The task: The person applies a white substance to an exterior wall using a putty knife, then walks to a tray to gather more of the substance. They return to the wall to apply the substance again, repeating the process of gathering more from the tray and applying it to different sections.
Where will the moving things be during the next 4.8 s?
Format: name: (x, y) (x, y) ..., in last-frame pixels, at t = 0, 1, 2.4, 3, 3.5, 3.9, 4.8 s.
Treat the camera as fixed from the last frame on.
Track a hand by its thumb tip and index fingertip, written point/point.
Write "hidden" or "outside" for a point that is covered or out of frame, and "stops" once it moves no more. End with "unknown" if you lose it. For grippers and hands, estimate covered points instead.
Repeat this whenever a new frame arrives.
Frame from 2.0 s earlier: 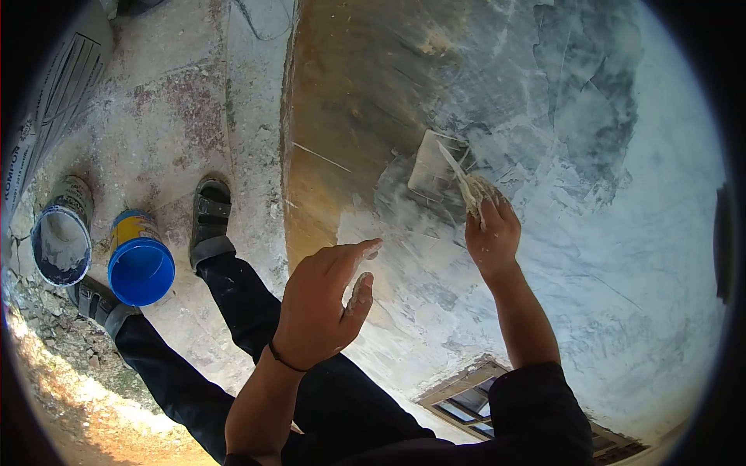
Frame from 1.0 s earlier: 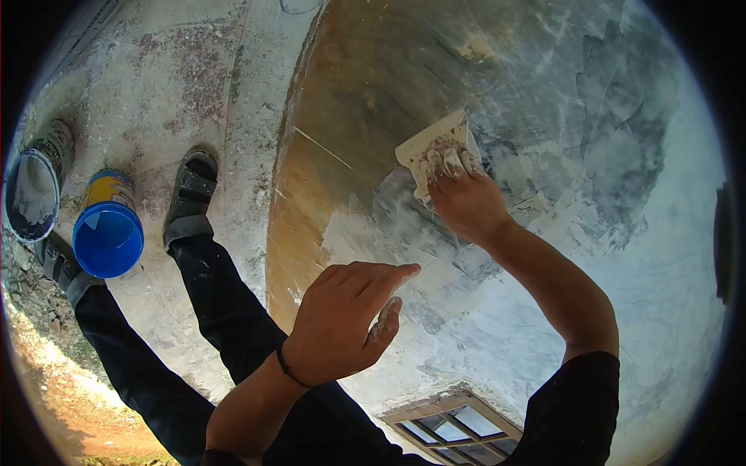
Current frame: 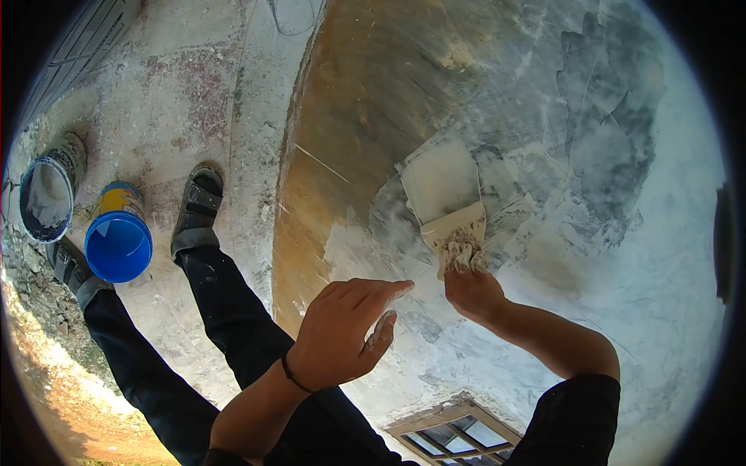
plaster-covered red putty knife: (456, 233) (412, 172) outside outside outside outside (300, 464)
left hand: (390, 317)/(405, 288) (388, 337)/(407, 306) outside outside outside outside outside
right hand: (459, 286)/(457, 273) (412, 222)/(414, 217) outside outside outside outside outside/(297, 465)

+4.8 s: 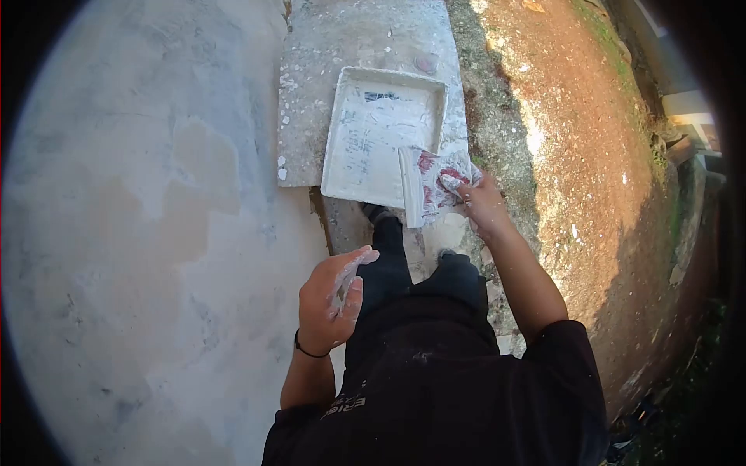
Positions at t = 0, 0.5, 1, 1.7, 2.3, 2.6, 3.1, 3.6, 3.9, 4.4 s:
plaster-covered red putty knife: (431, 184) (386, 108) (397, 89) (390, 116) (391, 111) (393, 112) (384, 109) (384, 112) stops
left hand: (356, 279)/(364, 251) (337, 139)/(346, 129) (346, 146)/(355, 135) (355, 149)/(365, 140) (364, 154)/(374, 143) (361, 146)/(370, 136) (378, 132)/(377, 122) (388, 130)/(386, 122) (378, 127)/(376, 128) (365, 120)/(361, 114)
right hand: (452, 186)/(448, 170) (397, 108)/(391, 103) (410, 92)/(405, 86) (395, 131)/(389, 124) (396, 125)/(391, 117) (399, 129)/(394, 120) (391, 121)/(391, 112) (391, 123)/(391, 118) (394, 123)/(394, 117) (396, 131)/(391, 122)

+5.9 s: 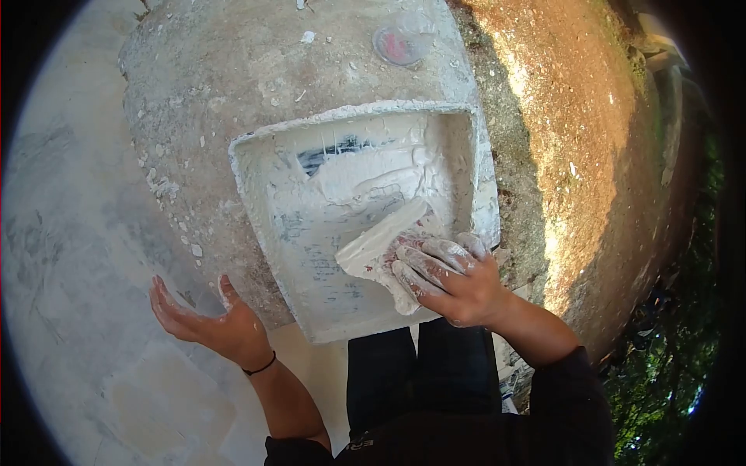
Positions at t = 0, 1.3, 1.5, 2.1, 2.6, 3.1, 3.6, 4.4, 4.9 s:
plaster-covered red putty knife: (392, 249) (399, 224) (357, 176) (374, 203) (385, 213) (364, 231) (368, 171) (436, 152) (380, 158)
left hand: (207, 274)/(190, 274) (316, 256)/(308, 241) (300, 268)/(291, 254) (290, 290)/(284, 275) (294, 295)/(289, 280) (285, 301)/(279, 286) (283, 308)/(275, 290) (308, 304)/(300, 286) (311, 315)/(304, 297)
right hand: (425, 294)/(410, 278) (434, 267)/(419, 246) (381, 219)/(367, 203) (396, 240)/(381, 227) (410, 256)/(395, 238) (403, 235)/(387, 230) (415, 174)/(393, 164) (466, 187)/(461, 158) (409, 191)/(391, 173)

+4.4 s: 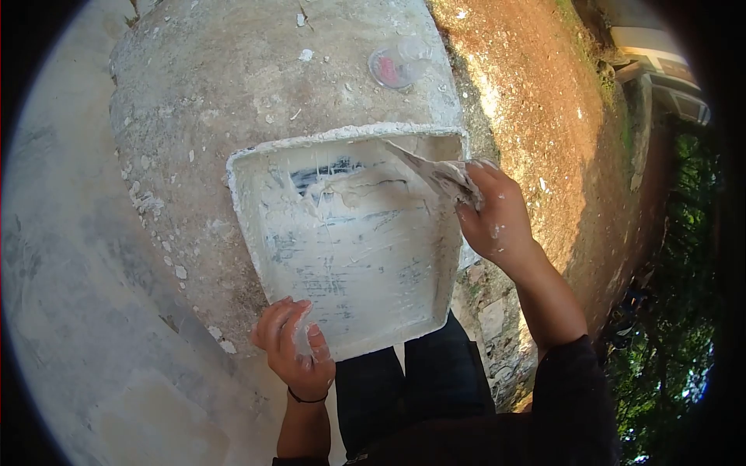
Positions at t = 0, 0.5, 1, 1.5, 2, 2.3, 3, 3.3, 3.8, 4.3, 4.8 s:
plaster-covered red putty knife: (434, 172) (376, 178) (359, 160) (354, 186) (353, 191) (384, 201) (670, 248) hidden hidden hidden hidden
left hand: (312, 325)/(302, 307) (315, 336)/(306, 318) (318, 338)/(313, 320) (313, 339)/(307, 320) (303, 375)/(293, 356) (331, 386)/(319, 371) (595, 404)/(593, 391) (708, 317)/(716, 287) unknown
right hand: (461, 204)/(458, 178) (403, 210)/(387, 193) (388, 197)/(369, 179) (391, 207)/(367, 190) (396, 188)/(377, 173) (413, 194)/(401, 164) (680, 238)/(672, 225) unknown

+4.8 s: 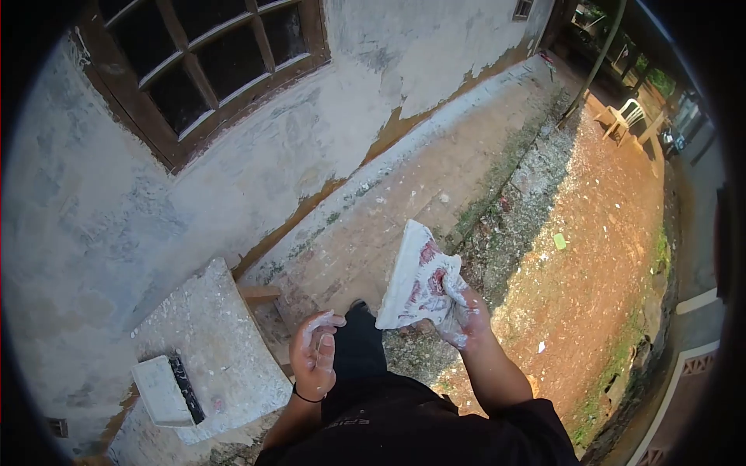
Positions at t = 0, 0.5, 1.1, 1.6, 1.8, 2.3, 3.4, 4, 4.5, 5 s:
plaster-covered red putty knife: (420, 282) (390, 93) (405, 60) (368, 63) (366, 66) (402, 64) (390, 67) (401, 71) (383, 60) (359, 61)
left hand: (328, 335)/(328, 314) (295, 65)/(302, 64) (379, 38)/(380, 41) (383, 48)/(384, 52) (388, 52)/(387, 56) (392, 51)/(390, 55) (393, 58)/(400, 60) (390, 59)/(397, 63) (386, 58)/(393, 61) (394, 53)/(398, 55)
right hand: (452, 278)/(433, 264) (412, 88)/(405, 91) (408, 63)/(408, 65) (362, 67)/(367, 62) (367, 73)/(370, 67) (403, 70)/(404, 67) (398, 74)/(394, 71) (407, 76)/(409, 75) (378, 63)/(384, 60) (365, 69)/(366, 66)

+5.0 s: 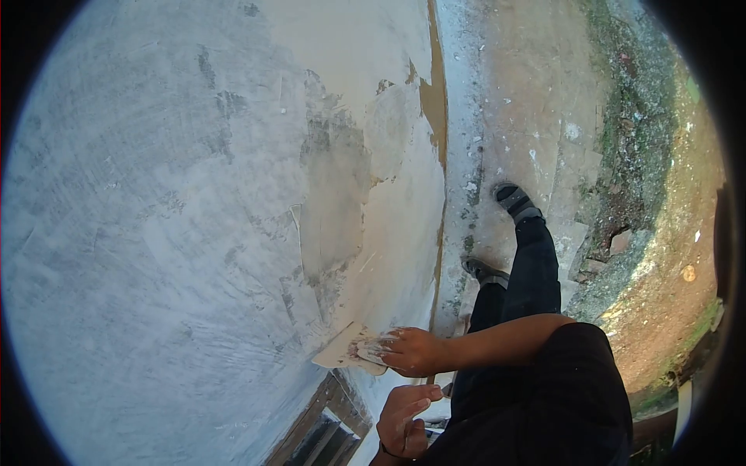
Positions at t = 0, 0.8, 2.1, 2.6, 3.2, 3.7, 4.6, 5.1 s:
plaster-covered red putty knife: (351, 348) (330, 274) (399, 452) outside outside (454, 444) (465, 439) (466, 440)
left hand: (417, 413)/(423, 392) (416, 423)/(417, 402) outside outside outside (475, 456)/(473, 456) stops
right hand: (389, 363)/(379, 356) (358, 310)/(348, 301) (416, 454)/(408, 449) outside outside (450, 445)/(450, 444) (460, 438)/(462, 437) (460, 439)/(462, 438)

